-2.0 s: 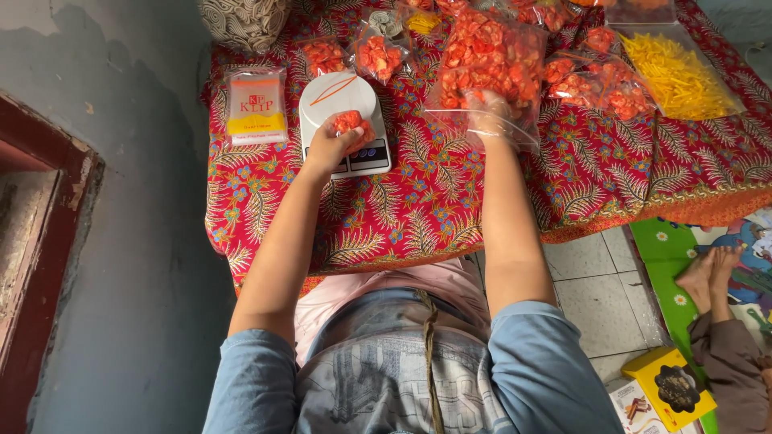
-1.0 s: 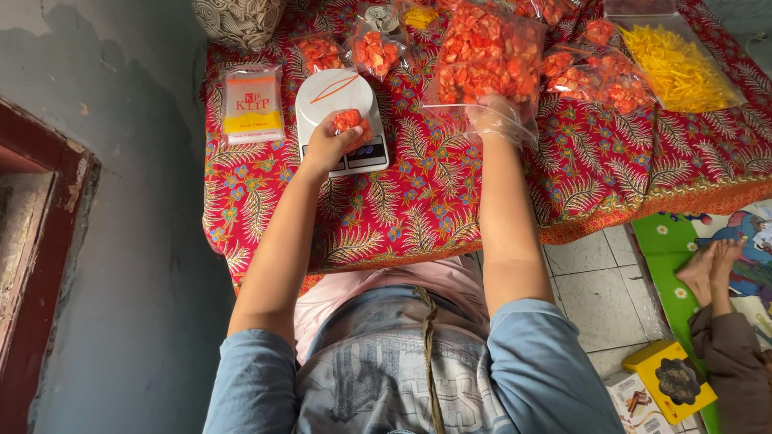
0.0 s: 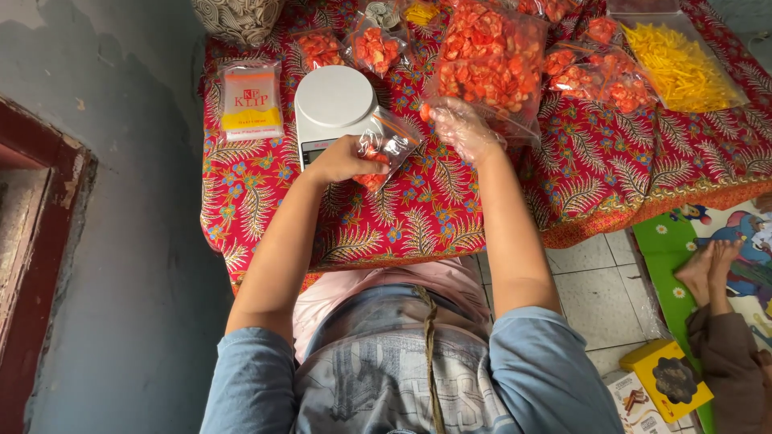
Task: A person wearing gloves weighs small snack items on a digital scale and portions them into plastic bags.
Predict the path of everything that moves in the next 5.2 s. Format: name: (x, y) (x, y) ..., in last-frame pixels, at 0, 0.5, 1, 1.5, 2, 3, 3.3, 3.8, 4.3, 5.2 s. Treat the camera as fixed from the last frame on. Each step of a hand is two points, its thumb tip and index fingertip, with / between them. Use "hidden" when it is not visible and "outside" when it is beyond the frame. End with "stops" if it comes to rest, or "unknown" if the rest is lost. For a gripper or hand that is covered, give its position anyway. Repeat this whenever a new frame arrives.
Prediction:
small clear zip bag of orange snacks: (384, 152) (386, 153) (386, 153) (387, 152) (388, 152) (378, 135) (344, 106) (292, 91) (288, 95) (293, 91)
orange snack piece: (425, 112) (410, 120) (393, 154) hidden hidden hidden hidden hidden hidden hidden
left hand: (386, 174)/(384, 156) (388, 181)/(385, 163) (389, 183)/(390, 157) (387, 183)/(391, 155) (391, 182)/(396, 152) (388, 149)/(383, 130) (367, 128)/(355, 101) (315, 100)/(301, 91) (303, 102)/(290, 96) (307, 100)/(303, 101)
right hand: (431, 111)/(425, 108) (418, 118)/(416, 115) (404, 132)/(406, 119) (406, 127)/(406, 132) (430, 108)/(428, 84) (440, 93)/(428, 107) (428, 119)/(422, 123) (415, 130)/(409, 123) (367, 172)/(361, 152) (352, 174)/(354, 147)

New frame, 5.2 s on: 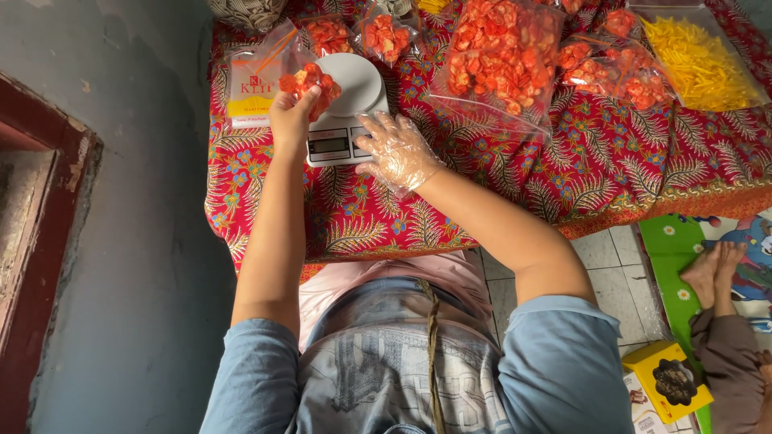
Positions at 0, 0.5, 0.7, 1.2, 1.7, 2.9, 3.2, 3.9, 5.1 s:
small clear zip bag of orange snacks: (299, 80) (310, 81) (320, 85) (335, 89) (337, 82) stops
left hand: (313, 89)/(309, 90) (318, 93)/(314, 83) (330, 103)/(328, 86) (331, 96)/(332, 85) (318, 91)/(298, 64) (310, 91)/(302, 81) (309, 91)/(303, 81) (299, 87)/(306, 85) (303, 86)/(310, 83)
right hand: (358, 167)/(360, 139) (351, 105)/(352, 79) (330, 100)/(328, 60) (348, 84)/(345, 75) (363, 77)/(354, 73) (346, 98)/(345, 73) (354, 89)/(359, 61) (353, 87)/(349, 68) (462, 134)/(473, 105)

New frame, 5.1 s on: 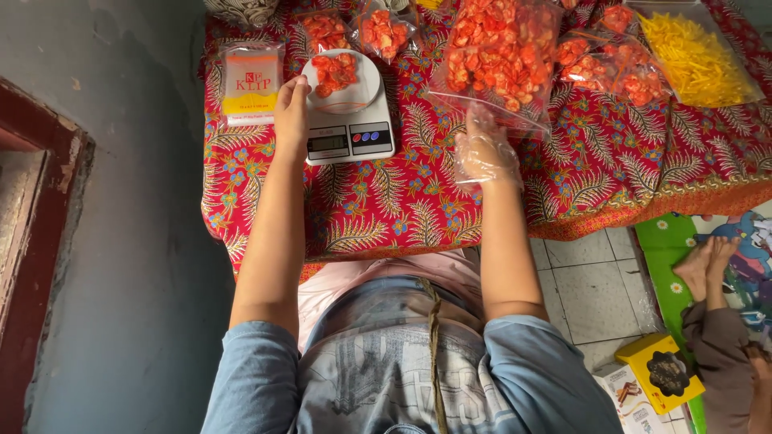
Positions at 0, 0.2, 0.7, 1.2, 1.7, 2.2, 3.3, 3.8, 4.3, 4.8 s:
orange snack piece: hidden hidden hidden hidden (458, 123) (408, 119) (373, 102) (358, 102) hidden hidden
left hand: (299, 83)/(306, 80) (300, 84)/(305, 81) (301, 84)/(308, 80) (302, 83)/(307, 79) (333, 114)/(320, 82) (332, 110)/(331, 99) (340, 100)/(341, 98) (343, 100)/(343, 96) (350, 105)/(348, 101) (349, 107)/(348, 98)
right hand: (460, 132)/(472, 102) (475, 114)/(490, 68) (459, 92)/(468, 90) (480, 98)/(483, 92) (469, 129)/(465, 119) (418, 126)/(415, 119) (369, 109)/(371, 100) (369, 107)/(366, 103) (368, 106)/(368, 103) (361, 117)/(360, 106)

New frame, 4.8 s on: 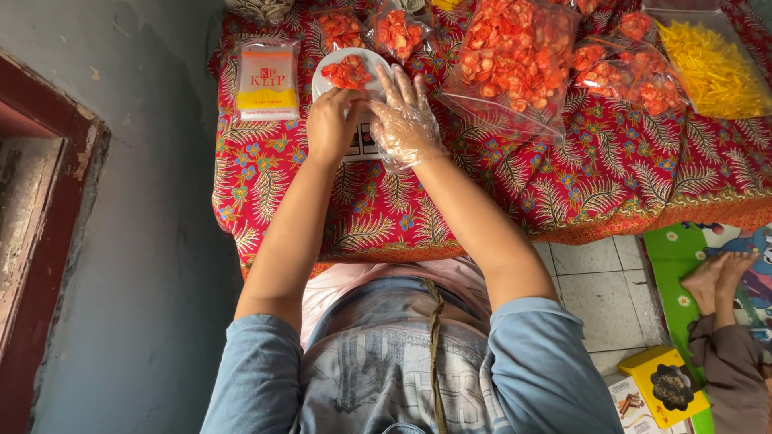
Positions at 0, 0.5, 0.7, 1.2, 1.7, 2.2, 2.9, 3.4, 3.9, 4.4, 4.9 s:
left hand: (364, 108)/(363, 98) (357, 106)/(356, 99) (360, 108)/(358, 93) (359, 111)/(360, 80) (337, 94)/(337, 69) (330, 88)/(330, 74) (327, 83)/(324, 68) (330, 86)/(326, 69) (334, 88)/(324, 65) (336, 89)/(332, 72) (330, 85)/(322, 70)
right hand: (375, 117)/(374, 107) (375, 127)/(362, 84) (371, 125)/(370, 90) (376, 117)/(380, 110) (375, 126)/(377, 94) (382, 114)/(377, 78) (381, 113)/(377, 78) (381, 113)/(375, 78) (381, 112)/(375, 77) (368, 121)/(369, 73) (376, 122)/(380, 74)

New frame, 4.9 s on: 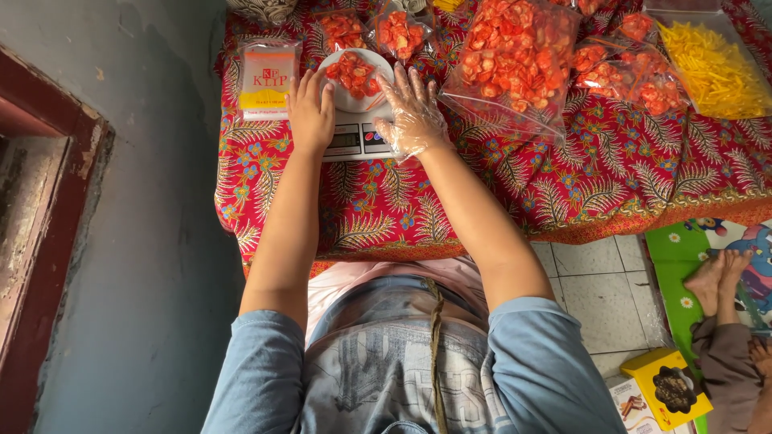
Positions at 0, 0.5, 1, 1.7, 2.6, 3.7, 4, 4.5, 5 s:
left hand: (330, 85)/(322, 71) (333, 88)/(324, 74) (333, 90)/(324, 76) (334, 90)/(326, 77) (335, 91)/(328, 79) (374, 117)/(361, 97) (375, 114)/(363, 99) (378, 111)/(370, 97) (365, 108)/(363, 104)
right hand: (376, 122)/(380, 74) (408, 144)/(421, 105) (493, 131)/(515, 107) (491, 93)/(496, 88) (490, 102)/(497, 91) (409, 120)/(411, 117) (402, 115)/(406, 112) (405, 119)/(408, 117) (396, 110)/(398, 107)

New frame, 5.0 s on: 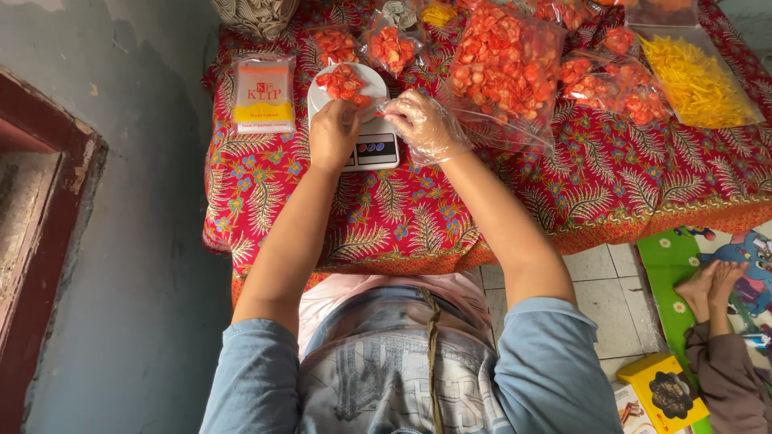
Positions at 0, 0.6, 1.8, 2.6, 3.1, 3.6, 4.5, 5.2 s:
left hand: (358, 116)/(355, 113) (360, 114)/(356, 111) (343, 101)/(337, 86) (309, 85)/(276, 59) (309, 86)/(273, 59) (318, 87)/(281, 58) (319, 87)/(291, 59) (338, 95)/(320, 68)
right hand: (388, 118)/(390, 115) (373, 113)/(376, 113) (355, 125)/(361, 79) (395, 91)/(442, 41) (406, 86)/(448, 42) (405, 83)/(442, 41) (397, 99)/(430, 44) (370, 125)/(375, 96)

